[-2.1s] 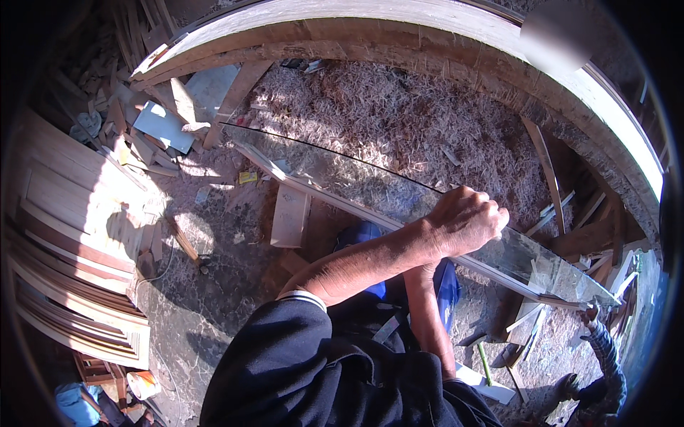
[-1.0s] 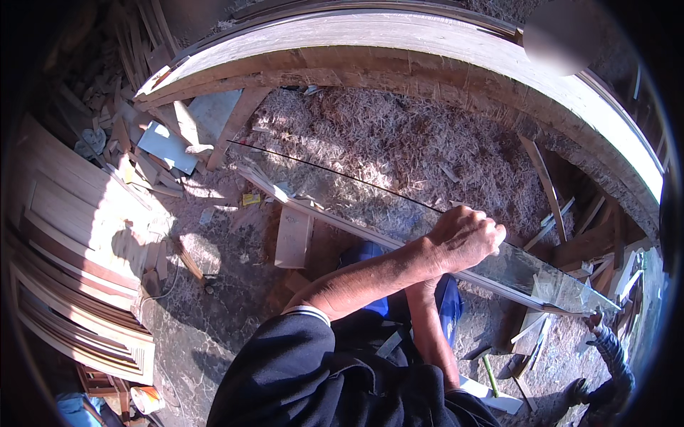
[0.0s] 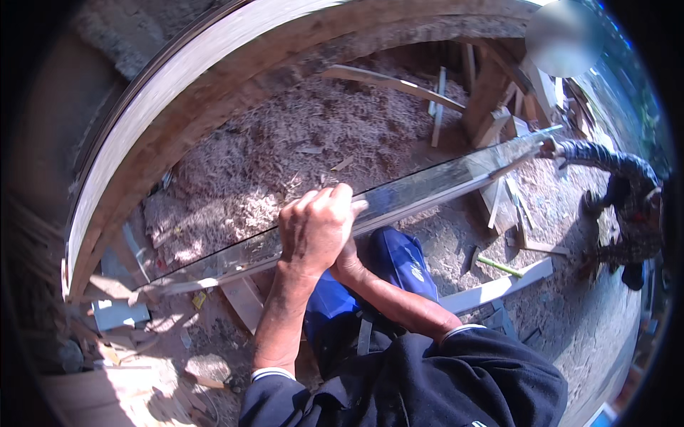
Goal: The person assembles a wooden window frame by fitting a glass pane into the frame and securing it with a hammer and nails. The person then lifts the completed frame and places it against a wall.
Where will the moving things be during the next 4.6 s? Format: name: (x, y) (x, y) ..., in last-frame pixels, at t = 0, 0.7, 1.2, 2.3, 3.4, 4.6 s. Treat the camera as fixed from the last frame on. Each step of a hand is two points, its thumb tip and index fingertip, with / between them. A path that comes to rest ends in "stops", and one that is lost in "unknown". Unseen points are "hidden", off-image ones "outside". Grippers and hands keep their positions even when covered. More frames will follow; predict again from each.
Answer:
long glass pane: (369, 205) (393, 190) (393, 190) (394, 188) (297, 234) (396, 201)
U-shaped wooden frame: (374, 223) (374, 223) (374, 223) (374, 223) (374, 223) (395, 215)
left hand: (358, 207)/(339, 208) (344, 204)/(320, 201) (347, 202)/(325, 203) (346, 201)/(324, 203) (368, 205)/(349, 202) (351, 213)/(337, 210)
right hand: (330, 226)/(318, 216) (323, 223)/(319, 218) (325, 223)/(322, 219) (323, 225)/(322, 223) (347, 219)/(329, 214) (373, 233)/(383, 240)

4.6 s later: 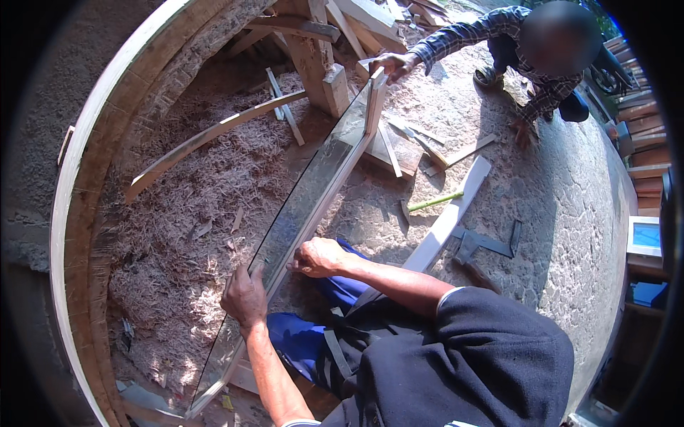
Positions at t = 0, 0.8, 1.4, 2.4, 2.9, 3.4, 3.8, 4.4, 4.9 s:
long glass pane: (289, 227) (286, 224) (294, 223) (281, 212) (277, 212) (278, 237) (239, 283) (231, 264) (220, 236)
U-shaped wooden frame: (307, 232) (309, 229) (309, 229) (310, 225) (317, 222) (285, 248) (285, 248) (250, 332) (254, 326)
left hand: (260, 267)/(247, 273) (258, 266)/(245, 274) (263, 268)/(252, 274) (251, 262)/(242, 270) (249, 265)/(237, 269) (259, 260)/(247, 267) (249, 257)/(225, 254) (183, 411)/(183, 395) (178, 405)/(179, 390)
right hand: (292, 267)/(306, 264) (319, 176)/(321, 154) (299, 150)/(295, 137) (381, 100)/(378, 102) (376, 85)/(367, 83) (298, 180)/(282, 151) (267, 229)/(262, 218) (282, 195)/(280, 185) (278, 175)/(278, 164)

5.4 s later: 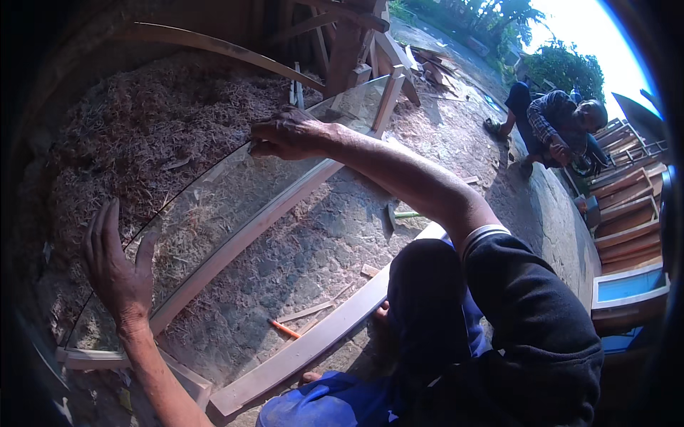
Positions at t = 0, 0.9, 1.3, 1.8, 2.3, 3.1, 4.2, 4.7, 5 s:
long glass pane: (230, 197) (250, 160) (253, 157) (258, 160) (265, 164) (281, 159) stops
U-shaped wooden frame: (253, 230) (318, 181) (316, 181) (314, 181) (312, 182) (311, 185) (262, 227) (254, 233) (304, 191)
long pale wooden rail: (337, 326) (337, 326) (337, 326) (337, 326) (337, 326) (357, 305) (320, 328) (251, 247) (194, 169)
left hand: (143, 229)/(114, 195) (164, 206)/(156, 223) (169, 207)/(162, 223) (172, 214)/(165, 230) (174, 221)/(166, 237) (346, 301)/(336, 284) (307, 370)/(284, 366) (237, 366)/(212, 376) (185, 331)/(162, 344)
right hand: (252, 157)/(261, 142) (405, 83)/(391, 86) (393, 80)/(381, 86) (404, 78)/(384, 82) (403, 83)/(382, 86) (401, 85)/(381, 88) (400, 90)/(381, 94) (402, 83)/(384, 86) (403, 84)/(382, 86)

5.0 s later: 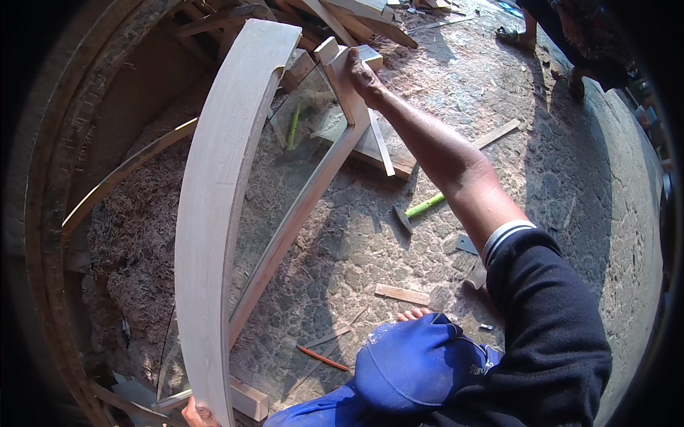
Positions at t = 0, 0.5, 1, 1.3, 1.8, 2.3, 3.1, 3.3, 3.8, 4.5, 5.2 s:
U-shaped wooden frame: (286, 233) (289, 227) (290, 226) (292, 222) (290, 238) (290, 238) (290, 238) (290, 238) (290, 238) (224, 348) (220, 356)
long pale wooden rail: (205, 224) (189, 180) (187, 173) (190, 166) (201, 167) (211, 162) (200, 218) (182, 272) (153, 359) (139, 351) (135, 346)
left hand: (205, 392)/(203, 393) (146, 345)/(146, 354) (135, 310)/(133, 314) (147, 315)/(130, 314) (161, 319)/(141, 316) (164, 314)/(141, 312) (182, 312)/(157, 313) (186, 298)/(162, 299) (148, 426)/(147, 420) (144, 403)/(143, 398) (138, 400)/(136, 389)
right hand: (354, 47)/(337, 58) (351, 49)/(335, 58) (349, 49)/(332, 58) (351, 50)/(334, 58) (346, 13)/(324, 26) (344, 15)/(327, 30) (272, 39)/(290, 46) (221, 143)/(222, 122) (172, 284)/(153, 252) (148, 278)/(130, 265) (145, 271)/(131, 249)

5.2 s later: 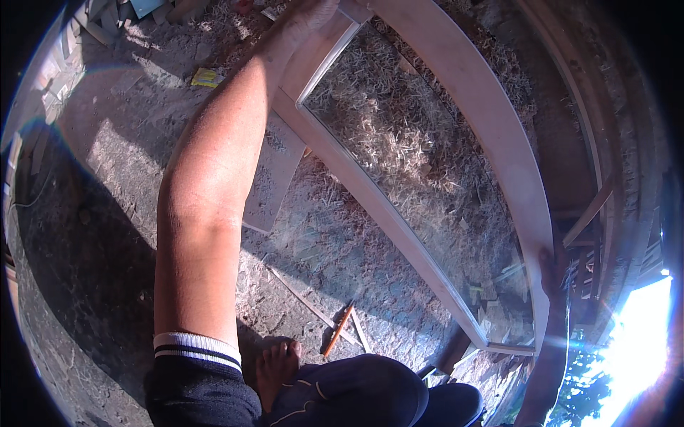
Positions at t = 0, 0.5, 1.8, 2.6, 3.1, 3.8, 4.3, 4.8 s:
long glass pane: (427, 160) (427, 160) (449, 257) (545, 268) (609, 372) (574, 311) (498, 296) (474, 287)
U-shaped wooden frame: (379, 208) (380, 207) (451, 296) (522, 321) hidden (639, 314) (544, 289) (511, 282)
long pale wooden rail: (486, 112) (485, 117) (508, 264) (638, 249) hidden (526, 362) (475, 332) (455, 318)
left hand: outside outside (406, 237)/(405, 240) (544, 189)/(486, 92) unknown
right hand: (543, 249)/(550, 222) (537, 253)/(547, 226) (518, 271)/(543, 259) unknown

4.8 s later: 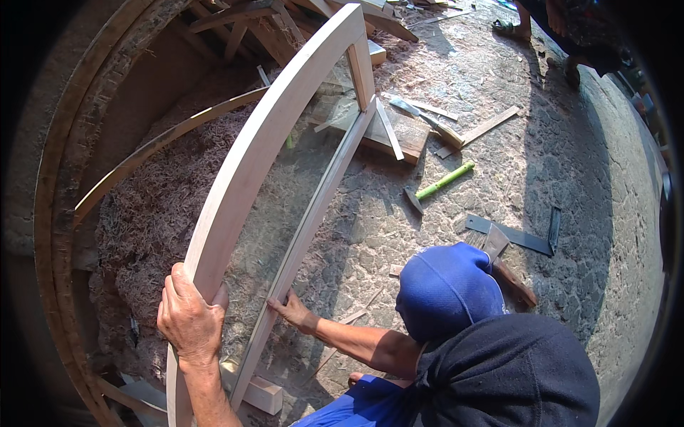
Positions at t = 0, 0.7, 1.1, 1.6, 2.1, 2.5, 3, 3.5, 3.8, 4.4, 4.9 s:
long glass pane: (273, 203) (275, 208) (278, 199) (276, 203) (280, 207) (283, 211) (278, 219) (285, 223) (244, 289) (218, 370) (227, 348)
U-shaped wooden frame: (240, 171) (237, 179) (243, 165) (239, 170) (239, 176) (244, 180) (239, 191) (252, 204) (216, 275) (185, 362) (186, 336)
long pale wooden rail: (307, 230) (307, 228) (304, 231) (300, 238) (302, 241) (303, 244) (300, 251) (300, 248) (259, 306) (243, 378) (255, 355)
left hand: (213, 290)/(179, 263) (206, 295)/(181, 273) (212, 307)/(202, 290) (208, 312)/(199, 290) (212, 320)/(201, 300) (213, 320)/(202, 301) (217, 326)/(204, 306) (217, 326)/(206, 304) (225, 305)/(205, 288) (251, 372)/(262, 366) (249, 364)/(258, 345)
right hand: (267, 299)/(279, 288) (281, 276)/(288, 267) (313, 202)/(313, 208) (312, 209)/(309, 214) (313, 214)/(310, 218) (314, 215)/(310, 221) (316, 219)/(310, 225) (318, 220)/(311, 226) (315, 166)/(334, 140) (211, 333)/(177, 318) (208, 331)/(179, 317)

